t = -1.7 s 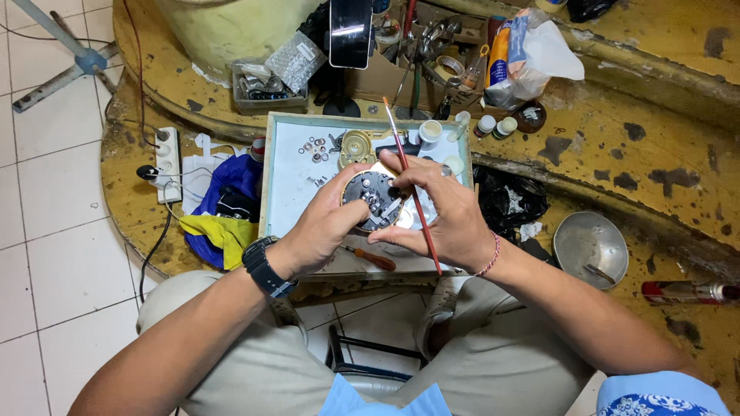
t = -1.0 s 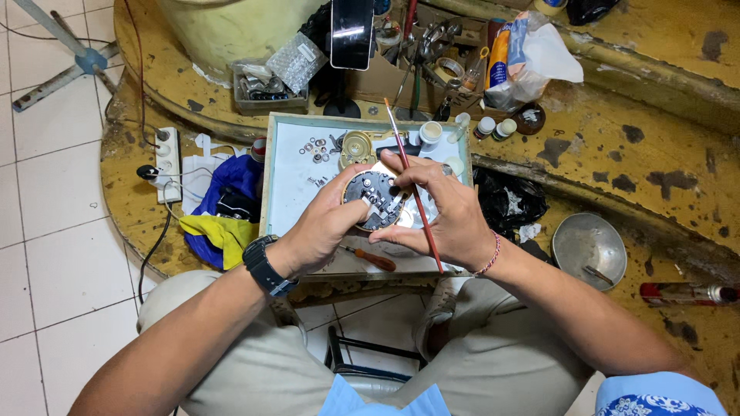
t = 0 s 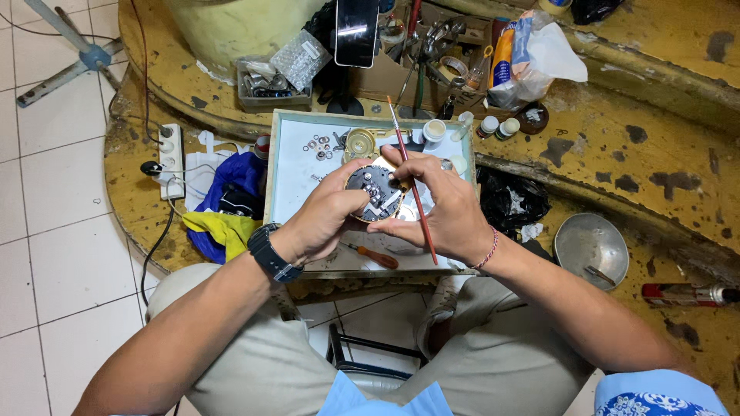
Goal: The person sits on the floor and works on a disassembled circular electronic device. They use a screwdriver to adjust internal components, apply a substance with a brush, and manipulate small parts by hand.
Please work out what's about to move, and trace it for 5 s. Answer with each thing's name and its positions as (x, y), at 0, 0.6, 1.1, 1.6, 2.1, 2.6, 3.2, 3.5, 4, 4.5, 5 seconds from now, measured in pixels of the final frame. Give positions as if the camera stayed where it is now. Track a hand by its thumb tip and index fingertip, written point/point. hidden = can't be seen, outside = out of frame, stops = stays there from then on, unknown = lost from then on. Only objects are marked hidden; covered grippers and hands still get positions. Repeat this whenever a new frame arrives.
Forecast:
round gold and black reel mechanism: (375, 192) (376, 190) (377, 188) (376, 190) (373, 178) (373, 175) (371, 170) (365, 162) stops
thin red paintbrush: (413, 181) (415, 181) (415, 181) (414, 180) (436, 155) (481, 173) (501, 173) (487, 229) (444, 217) (454, 202) (452, 204)
left hand: (360, 206)/(385, 169) (364, 202)/(387, 164) (365, 204)/(390, 166) (362, 210)/(385, 168) (367, 196)/(376, 154) (365, 198)/(371, 152) (369, 187)/(373, 147) (367, 177)/(355, 138) (376, 182)/(355, 135) (374, 186)/(351, 131) (375, 182)/(352, 126)
right hand: (370, 224)/(397, 180) (371, 224)/(399, 178) (372, 222)/(400, 176) (371, 225)/(397, 172) (402, 173)/(412, 138) (439, 161)/(430, 142) (455, 163)/(445, 152) (430, 214)/(421, 201) (407, 204)/(402, 194) (417, 187)/(410, 183) (414, 187)/(405, 183)

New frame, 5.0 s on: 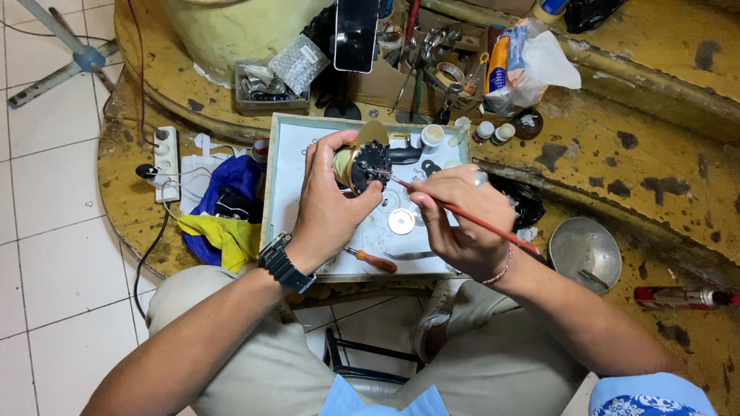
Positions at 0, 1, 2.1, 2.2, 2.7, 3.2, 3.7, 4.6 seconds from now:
round gold and black reel mechanism: (365, 164) (372, 175) (383, 183) (380, 177) (370, 171) (332, 169) (337, 182) (351, 198)
thin red paintbrush: (454, 209) (507, 170) (518, 151) (504, 162) (551, 123) (496, 112) (468, 114) (488, 199)
left hand: (376, 187)/(353, 132) (370, 185)/(380, 159) (386, 202)/(394, 156) (381, 198)/(385, 149) (373, 196)/(369, 144) (348, 176)/(343, 160) (365, 216)/(336, 154) (377, 229)/(361, 175)
right hand: (417, 192)/(408, 189) (463, 165)/(447, 166) (463, 149)/(449, 157) (453, 160)/(443, 168) (494, 114)/(478, 134) (480, 112)/(474, 116) (447, 121)/(447, 123) (451, 193)/(443, 191)

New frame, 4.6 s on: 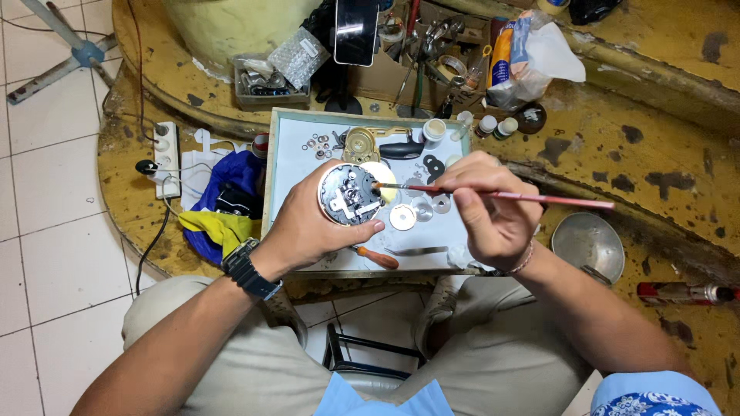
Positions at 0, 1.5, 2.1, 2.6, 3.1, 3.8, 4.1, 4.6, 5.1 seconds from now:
thin red paintbrush: (493, 194) (536, 83) (483, 101) (540, 114) (482, 168) (474, 177) (469, 175) (496, 149) (491, 160)
left hand: (379, 225)/(362, 170) (369, 214)/(349, 164) (370, 210)/(343, 153) (374, 208)/(355, 150) (378, 211)/(365, 155) (376, 215)/(360, 150) (374, 213)/(360, 152) (383, 214)/(354, 147) (380, 213)/(354, 147)
right hand: (455, 188)/(446, 186) (499, 85)/(490, 100) (458, 109)/(457, 115) (535, 103)/(517, 114) (468, 178)/(455, 180) (442, 188)/(436, 190) (433, 185)/(431, 190) (464, 153)/(458, 167) (447, 166)/(447, 182)

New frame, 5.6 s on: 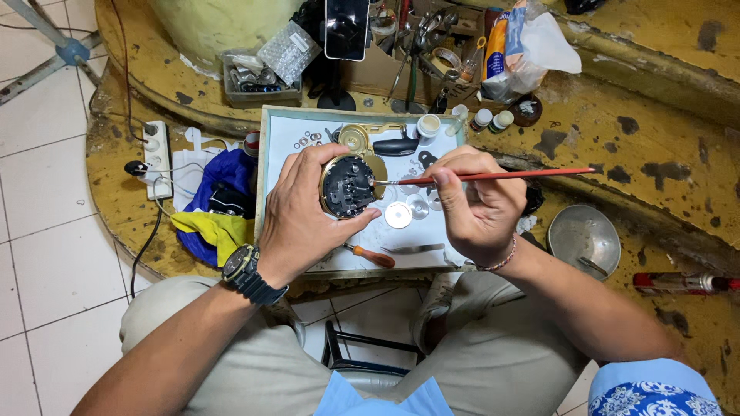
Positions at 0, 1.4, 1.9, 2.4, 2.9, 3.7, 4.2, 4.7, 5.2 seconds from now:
round gold and black reel mechanism: (349, 185) (275, 164) (253, 185) (262, 197) (277, 205) (306, 201) (316, 202) (324, 199) (296, 180)
thin red paintbrush: (483, 176) (455, 152) (440, 142) (433, 151) stops
left hand: (372, 214)/(346, 150) (308, 161)/(270, 143) (289, 191)/(240, 160) (296, 223)/(244, 168) (313, 229)/(267, 176) (329, 223)/(302, 173) (340, 225)/(315, 173) (342, 222)/(324, 168) (333, 208)/(282, 142)
right hand: (439, 167)/(437, 182) (456, 139)/(457, 140) (449, 145)/(447, 136) (349, 199)/(350, 195) (351, 205)/(352, 194) (331, 188)/(333, 180) (336, 188)/(344, 172) (343, 187)/(346, 170) (367, 142)/(363, 142)

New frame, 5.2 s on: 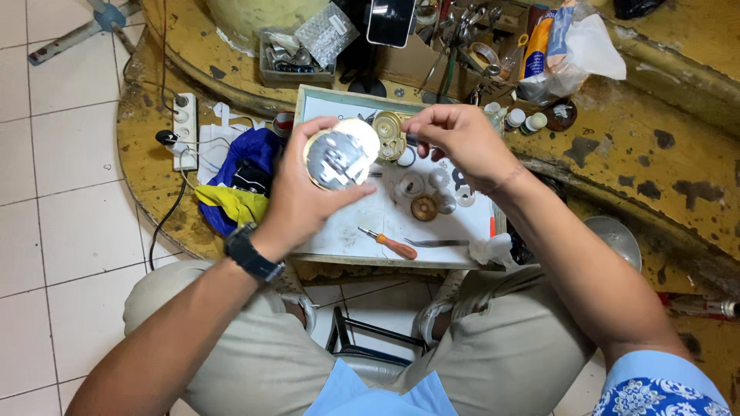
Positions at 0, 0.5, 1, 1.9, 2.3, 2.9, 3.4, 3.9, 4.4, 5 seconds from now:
round gold and black reel mechanism: (339, 157) (295, 160) (270, 171) (275, 192) (291, 197) (339, 217) (338, 219) (352, 217) stops
short metal shaft: hidden (361, 172) (364, 155) (365, 172) (374, 166) (391, 156) (415, 161) (414, 162) (441, 182) (438, 178)
small flat metal clip: hidden hidden hidden hidden hidden (374, 160) (385, 178) (382, 179) (400, 195) (398, 187)
left hand: (372, 190)/(327, 118) (344, 177)/(311, 127) (332, 172)/(299, 131) (333, 201)/(297, 151) (342, 207)/(305, 162) (360, 237)/(335, 190) (361, 231)/(325, 176) (373, 186)/(375, 184) (393, 204)/(390, 218) (403, 228)/(395, 217)
right hand: (409, 127)/(404, 127) (375, 174)/(371, 175) (371, 160)/(365, 145) (366, 189)/(367, 182) (366, 191)/(371, 183) (375, 167)/(377, 167) (386, 172)/(390, 174) (385, 171)/(384, 173) (408, 194)/(406, 200) (425, 191)/(408, 181)

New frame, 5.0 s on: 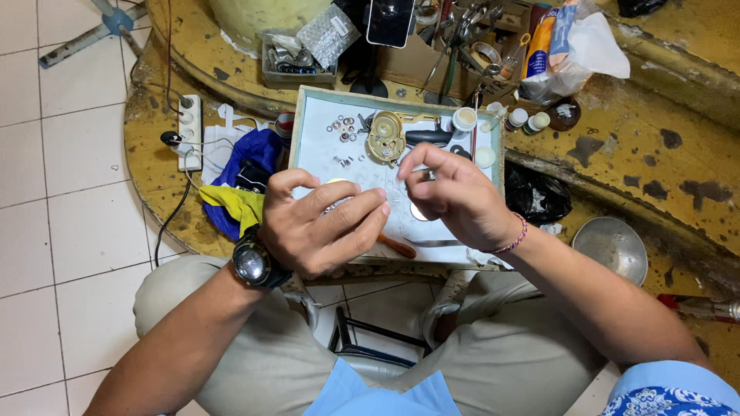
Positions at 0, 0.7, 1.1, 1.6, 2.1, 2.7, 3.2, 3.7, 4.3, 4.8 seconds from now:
round gold and black reel mechanism: (336, 201) (336, 201) (336, 201) (336, 201) (336, 201) (336, 201) (335, 218) (367, 214) (382, 197) (388, 195)
short metal shaft: (429, 176) (394, 172) (393, 171) (403, 175) (399, 153) (409, 131) (402, 169) (401, 178) (407, 175) (410, 178)
small flat metal clip: (389, 185) (385, 174) (384, 171) (382, 166) (378, 151) hidden hidden hidden hidden hidden
left hand: (392, 224)/(385, 214) (381, 175)/(378, 185) (381, 172)/(378, 181) (379, 167)/(379, 161) (371, 160)/(376, 148) (364, 176)/(329, 152) (354, 233)/(325, 188) (385, 233)/(364, 183) (395, 222)/(386, 169) (388, 227)/(388, 170)
right hand: (418, 189)/(402, 179) (401, 185)/(404, 166) (396, 186)/(400, 166) (384, 173)/(382, 161) (377, 157)/(380, 140) (397, 137)/(400, 123) (388, 180)/(388, 162) (389, 189)/(386, 173) (398, 183)/(396, 169) (400, 183)/(399, 173)

